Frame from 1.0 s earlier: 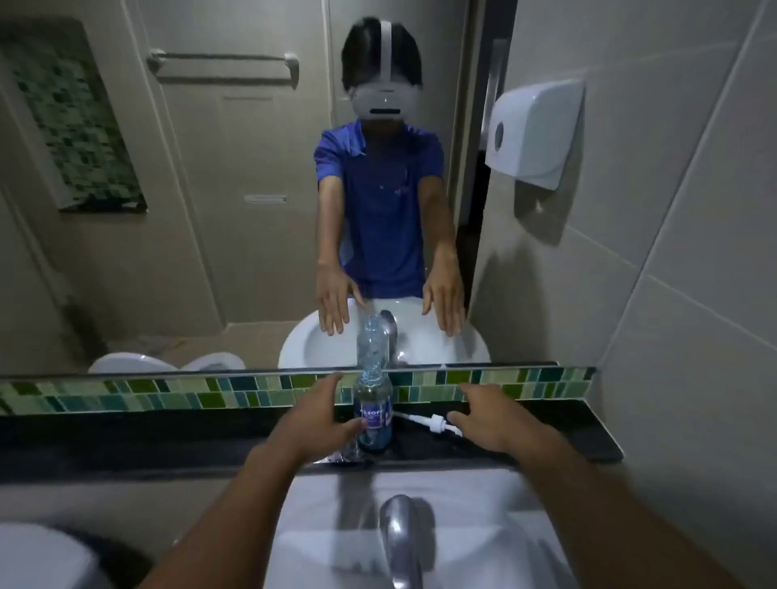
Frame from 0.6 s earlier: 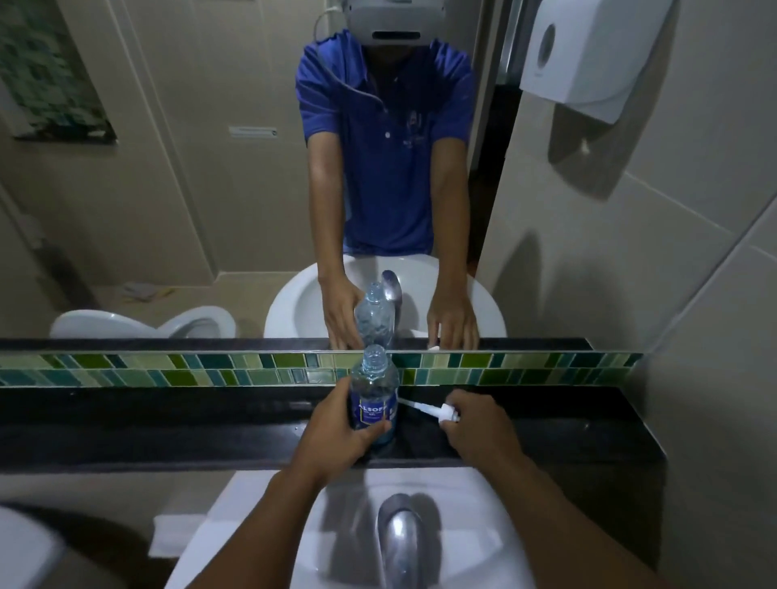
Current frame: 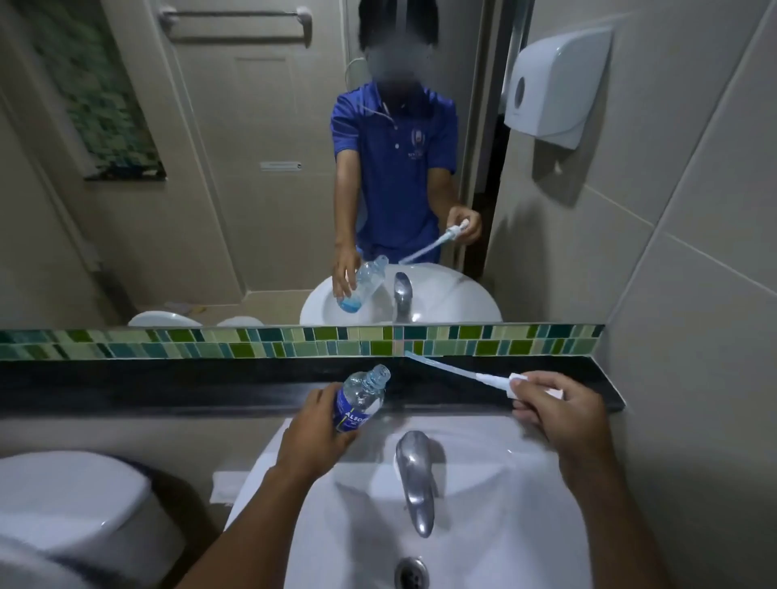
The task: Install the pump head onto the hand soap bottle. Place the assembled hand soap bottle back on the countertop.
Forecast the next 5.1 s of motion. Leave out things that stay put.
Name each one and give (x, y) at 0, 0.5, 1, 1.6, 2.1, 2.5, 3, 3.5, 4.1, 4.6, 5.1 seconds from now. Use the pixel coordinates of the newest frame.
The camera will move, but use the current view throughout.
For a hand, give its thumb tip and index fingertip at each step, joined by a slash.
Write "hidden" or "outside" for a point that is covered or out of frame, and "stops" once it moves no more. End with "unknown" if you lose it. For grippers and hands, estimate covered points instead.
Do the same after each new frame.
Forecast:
clear soap bottle with blue label: (357, 402) (346, 443) (394, 502) (408, 532) (418, 551) (422, 554) (423, 558) (425, 560) (424, 565) (417, 549) (404, 407)
white pump head with tube: (515, 385) (508, 442) (458, 462) (444, 473) (454, 477) (462, 480) (451, 478) (454, 487) (451, 483) (441, 475) (417, 335)
left hand: (362, 433)/(345, 385) (348, 478)/(335, 418) (403, 542)/(388, 469) (429, 581)/(413, 500) outside/(428, 521) outside/(429, 515) outside/(426, 514) outside/(426, 512) outside/(431, 519) (437, 586)/(414, 515) (422, 434)/(402, 388)
right hand: (512, 384)/(515, 384) (501, 436)/(507, 438) (440, 485)/(446, 444) (436, 494)/(444, 455) (447, 491)/(467, 440) (447, 495)/(461, 438) (433, 496)/(442, 470) (442, 501)/(430, 465) (441, 496)/(425, 472) (422, 494)/(430, 464) (414, 368)/(419, 348)

